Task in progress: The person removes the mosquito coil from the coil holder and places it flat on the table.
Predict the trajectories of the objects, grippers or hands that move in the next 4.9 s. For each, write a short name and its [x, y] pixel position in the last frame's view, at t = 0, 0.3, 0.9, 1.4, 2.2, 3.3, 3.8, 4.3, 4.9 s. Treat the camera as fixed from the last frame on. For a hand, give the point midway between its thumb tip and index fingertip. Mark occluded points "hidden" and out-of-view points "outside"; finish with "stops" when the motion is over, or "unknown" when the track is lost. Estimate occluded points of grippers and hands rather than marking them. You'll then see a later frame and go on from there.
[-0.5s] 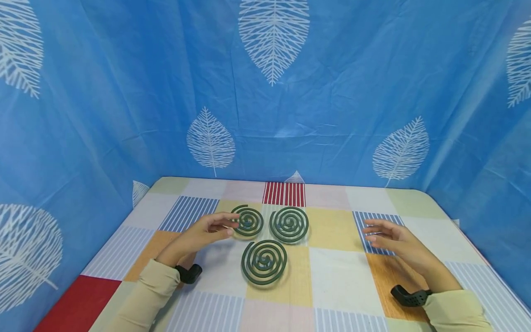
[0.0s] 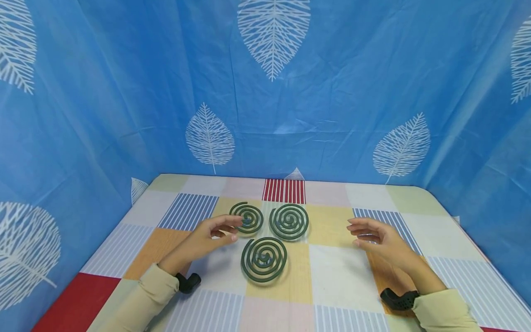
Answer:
green spiral mosquito coil: [265, 258] [265, 258] [265, 258] [265, 258] [265, 258] [264, 258] [264, 257] [266, 251] [271, 245]
left hand: [241, 229] [242, 234] [247, 243] [247, 248] [245, 254] [249, 257] [249, 253] [251, 248] [254, 242]
right hand: [353, 233] [346, 235] [329, 246] [317, 253] [299, 253] [284, 254] [284, 253] [287, 247] [293, 239]

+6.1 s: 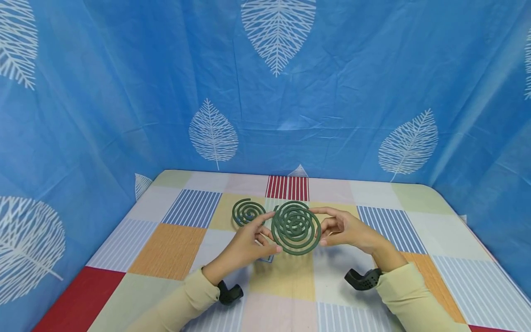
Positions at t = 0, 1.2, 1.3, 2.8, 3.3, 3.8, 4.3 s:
green spiral mosquito coil: [296, 230] [331, 220] [335, 220] [347, 226] [345, 228] stops
left hand: [280, 232] [315, 221] [319, 220] [334, 227] [334, 231] stops
right hand: [316, 228] [347, 217] [351, 217] [363, 225] [363, 227] stops

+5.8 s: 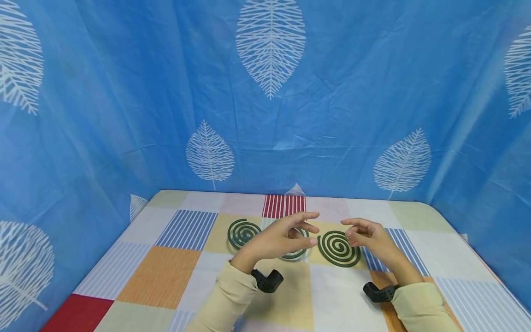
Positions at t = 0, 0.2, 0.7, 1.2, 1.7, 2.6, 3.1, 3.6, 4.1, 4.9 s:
green spiral mosquito coil: [289, 239] [289, 239] [289, 239] [289, 239] [289, 239] [289, 239] [288, 236] [289, 233] [289, 228] [298, 221]
left hand: [319, 229] [310, 220] [288, 212] [279, 223] [273, 225] [272, 234] [274, 234] [275, 231] [275, 226] [283, 218]
right hand: [346, 228] [340, 230] [332, 231] [325, 231] [315, 231] [306, 237] [306, 237] [307, 233] [309, 225] [317, 220]

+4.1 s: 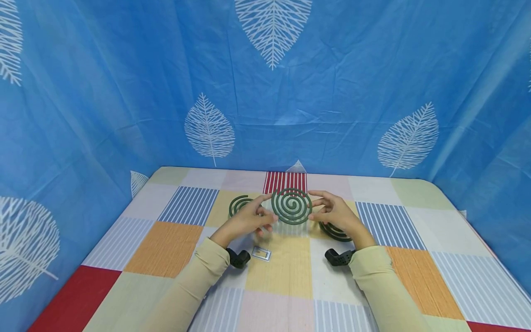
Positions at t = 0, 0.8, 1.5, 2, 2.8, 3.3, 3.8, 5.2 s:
green spiral mosquito coil: [291, 207] [300, 199] [321, 200] [328, 202] [347, 210] [360, 215] [374, 221] [386, 225]
left hand: [277, 205] [285, 197] [305, 197] [313, 200] [332, 208] [345, 213] [359, 219] [369, 226]
right hand: [310, 204] [319, 199] [337, 199] [344, 202] [363, 210] [378, 214] [392, 222] [404, 227]

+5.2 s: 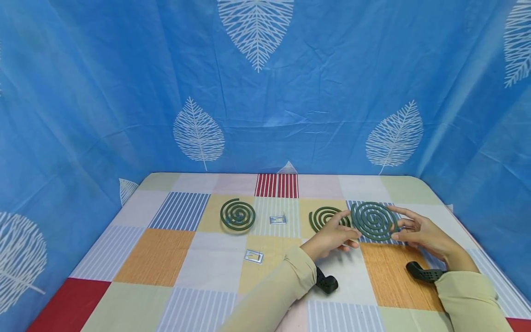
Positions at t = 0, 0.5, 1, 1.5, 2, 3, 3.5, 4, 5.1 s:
left hand: [359, 223] [359, 224] [360, 226] [357, 223] [352, 214] [345, 209] [335, 193] [323, 195] [268, 212]
right hand: [393, 223] [391, 223] [391, 224] [395, 226] [398, 219] [385, 208] [370, 208] [356, 212] [332, 220]

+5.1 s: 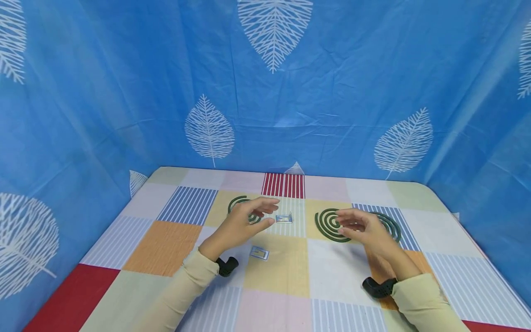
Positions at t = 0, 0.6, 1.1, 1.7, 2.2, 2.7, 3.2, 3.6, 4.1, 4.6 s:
left hand: [278, 211] [259, 201] [248, 195] [236, 194] [229, 198] [231, 204] [232, 209] [232, 212] [232, 211] [233, 206]
right hand: [340, 222] [321, 218] [304, 219] [285, 222] [276, 220] [268, 216] [265, 212] [261, 211] stops

